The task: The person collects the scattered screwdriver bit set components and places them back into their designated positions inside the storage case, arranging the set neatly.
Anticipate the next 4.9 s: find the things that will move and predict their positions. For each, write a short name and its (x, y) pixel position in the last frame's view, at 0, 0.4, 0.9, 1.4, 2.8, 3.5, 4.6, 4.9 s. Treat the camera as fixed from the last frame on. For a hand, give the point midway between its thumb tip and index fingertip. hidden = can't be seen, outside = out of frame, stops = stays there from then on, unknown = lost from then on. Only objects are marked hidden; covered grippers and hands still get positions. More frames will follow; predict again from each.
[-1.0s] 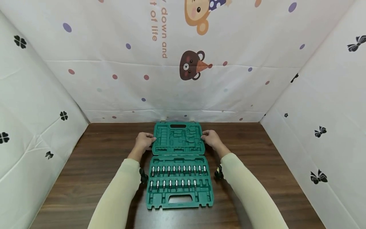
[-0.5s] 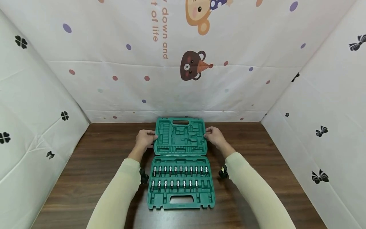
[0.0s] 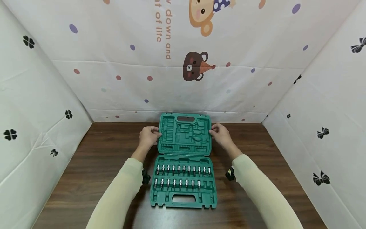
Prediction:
green plastic tool case: (184, 161) (188, 157) (191, 152) stops
left hand: (161, 132) (163, 129) (165, 128) (166, 128) (165, 134) (164, 142) (166, 153) (167, 154)
right hand: (212, 130) (217, 127) (222, 125) (224, 126) (227, 137) (228, 147) (224, 154) (223, 155)

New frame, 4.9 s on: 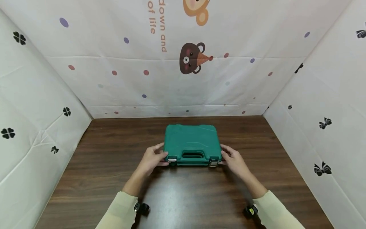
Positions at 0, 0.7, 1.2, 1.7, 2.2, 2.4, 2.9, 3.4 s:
left hand: (166, 149) (168, 151) (170, 151) (171, 153) (170, 156) (174, 157) stops
right hand: (223, 149) (219, 154) (218, 154) (218, 154) (216, 159) (212, 159) stops

